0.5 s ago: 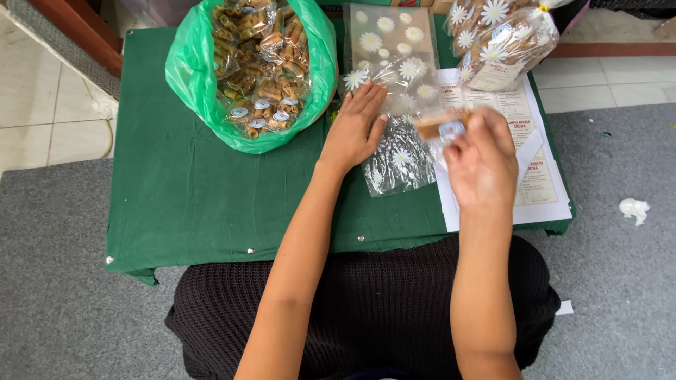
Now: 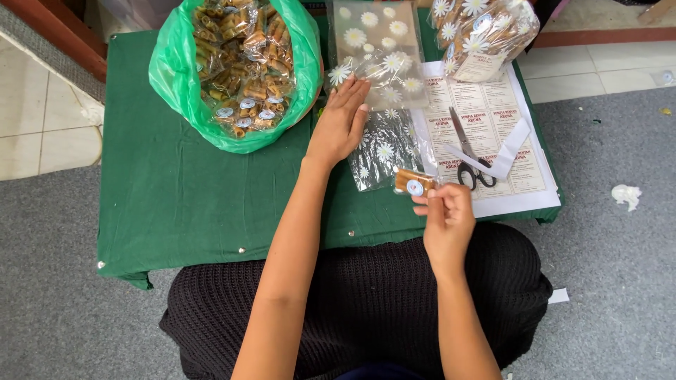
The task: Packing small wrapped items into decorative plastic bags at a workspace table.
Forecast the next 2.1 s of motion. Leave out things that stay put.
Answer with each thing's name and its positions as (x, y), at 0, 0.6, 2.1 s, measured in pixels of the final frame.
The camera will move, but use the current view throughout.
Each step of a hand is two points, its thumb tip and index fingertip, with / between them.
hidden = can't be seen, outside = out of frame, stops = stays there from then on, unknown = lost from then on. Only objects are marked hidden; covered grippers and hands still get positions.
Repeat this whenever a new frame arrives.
small wrapped brown snack rolls with round sticker: (414, 183) (386, 129) (368, 101)
left hand: (366, 107)/(372, 83) (352, 99)/(369, 82) (346, 96)/(365, 76)
right hand: (434, 193)/(437, 195) (380, 172)/(383, 142) (378, 120)/(367, 116)

